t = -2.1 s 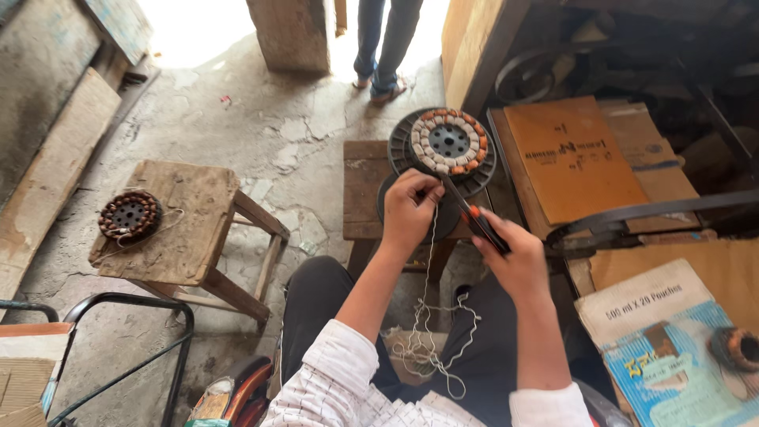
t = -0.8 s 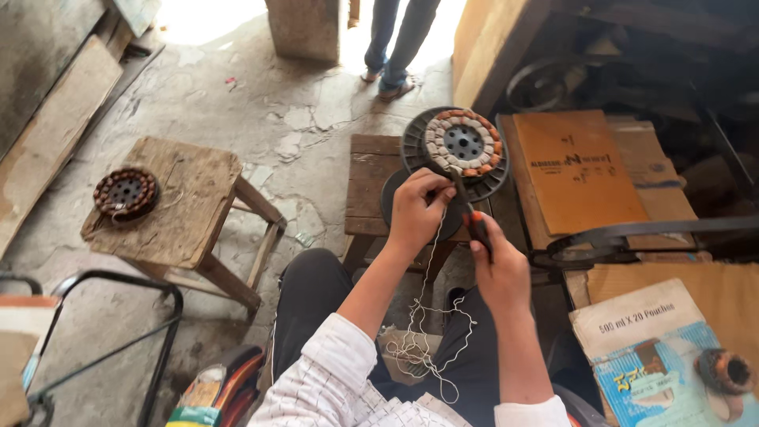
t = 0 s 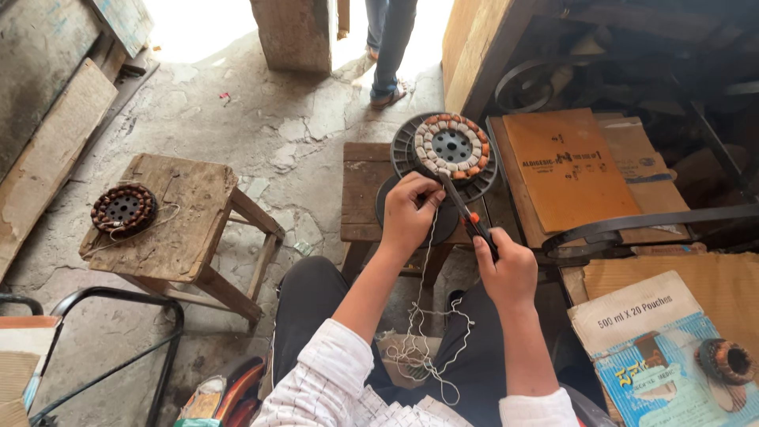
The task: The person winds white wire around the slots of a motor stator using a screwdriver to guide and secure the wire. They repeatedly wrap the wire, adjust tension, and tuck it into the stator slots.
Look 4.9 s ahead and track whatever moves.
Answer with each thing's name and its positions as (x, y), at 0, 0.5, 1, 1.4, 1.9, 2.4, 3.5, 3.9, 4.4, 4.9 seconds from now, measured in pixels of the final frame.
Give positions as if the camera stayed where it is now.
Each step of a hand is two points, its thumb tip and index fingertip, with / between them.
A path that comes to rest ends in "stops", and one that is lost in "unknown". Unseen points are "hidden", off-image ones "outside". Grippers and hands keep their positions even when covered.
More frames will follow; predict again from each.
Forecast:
flat-bladed tool with black and orange handle: (472, 217) (489, 220) (473, 224) (479, 214) (475, 219) (461, 217) (471, 250) (466, 220) (463, 214) (458, 213)
right hand: (476, 235)/(486, 244) (497, 231)/(482, 250) (483, 236)/(467, 255) (477, 238)/(468, 239) (482, 231)/(466, 251) (466, 228)/(454, 245) (470, 262)/(467, 277) (464, 236)/(467, 252) (463, 229)/(472, 244) (457, 230)/(479, 245)

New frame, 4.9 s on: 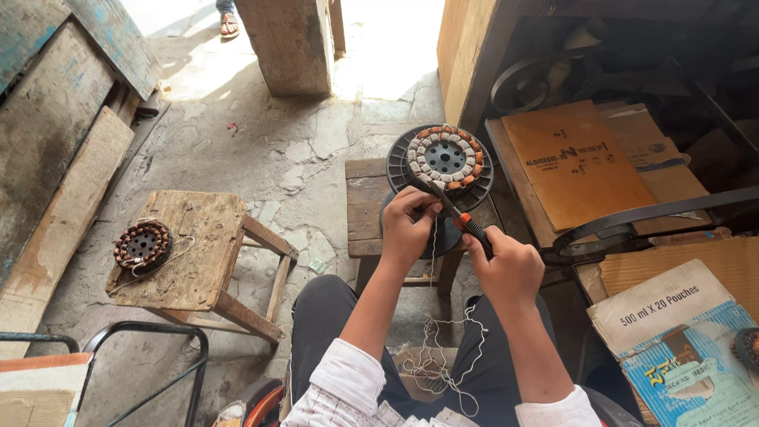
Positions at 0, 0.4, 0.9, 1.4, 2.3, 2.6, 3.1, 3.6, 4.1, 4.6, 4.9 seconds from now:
right hand: (464, 237)/(488, 250) (468, 240)/(489, 245) (472, 244)/(488, 241) (469, 246)/(485, 236) (468, 243)/(482, 237) (467, 240)/(478, 224) stops

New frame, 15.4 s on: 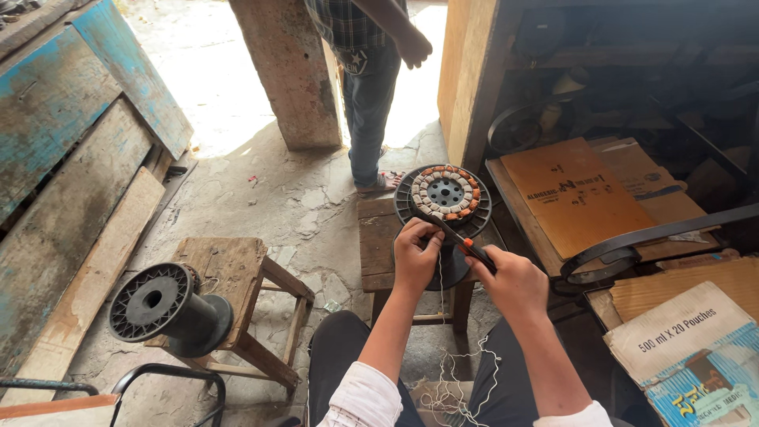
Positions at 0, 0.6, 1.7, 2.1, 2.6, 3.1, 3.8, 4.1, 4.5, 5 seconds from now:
flat-bladed tool with black and orange handle: (466, 243) (475, 250) (474, 251) (475, 252) (472, 251) (469, 252) (473, 255) stops
right hand: (469, 261)/(484, 261) (475, 265)/(490, 261) (473, 268)/(492, 272) (475, 269)/(495, 275) (471, 267)/(491, 270) stops

